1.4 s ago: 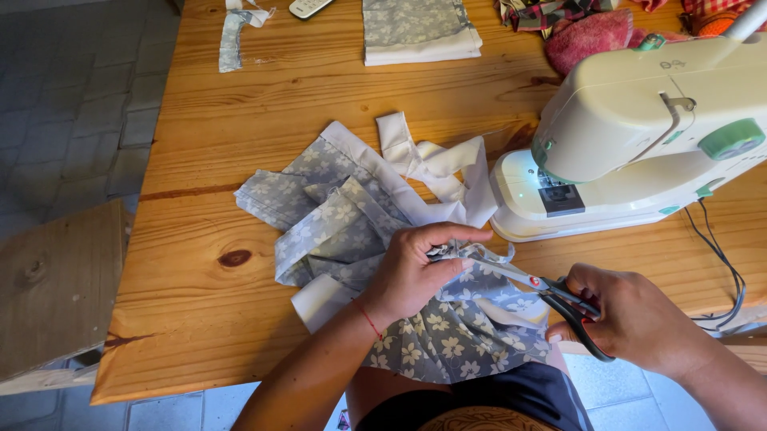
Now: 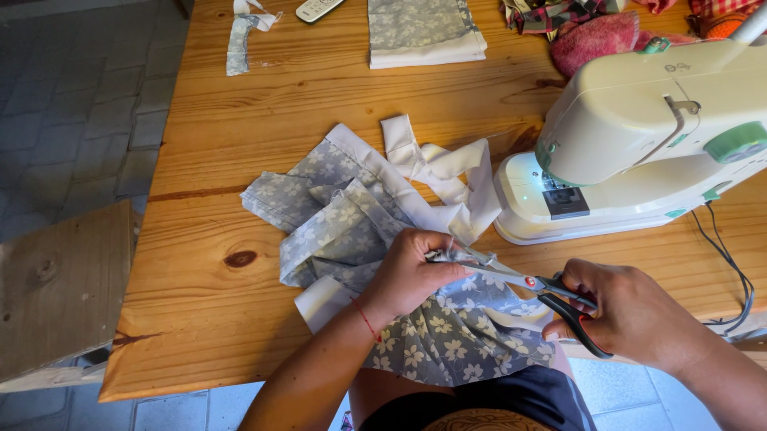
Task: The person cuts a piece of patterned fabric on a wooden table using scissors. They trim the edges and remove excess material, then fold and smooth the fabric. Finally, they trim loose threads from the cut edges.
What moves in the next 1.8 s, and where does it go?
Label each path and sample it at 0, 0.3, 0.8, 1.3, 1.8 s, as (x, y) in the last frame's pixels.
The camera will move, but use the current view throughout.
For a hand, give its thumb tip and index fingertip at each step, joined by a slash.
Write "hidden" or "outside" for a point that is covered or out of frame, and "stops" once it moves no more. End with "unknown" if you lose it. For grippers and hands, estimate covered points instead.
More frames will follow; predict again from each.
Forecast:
left hand: (473, 269)/(473, 265) (477, 273)/(482, 267) (471, 265)/(455, 273) (473, 272)/(455, 283) (477, 272)/(449, 287)
right hand: (544, 336)/(570, 306) (541, 337)/(568, 305) (549, 334)/(588, 313) (545, 338)/(566, 303) (541, 331)/(570, 308)

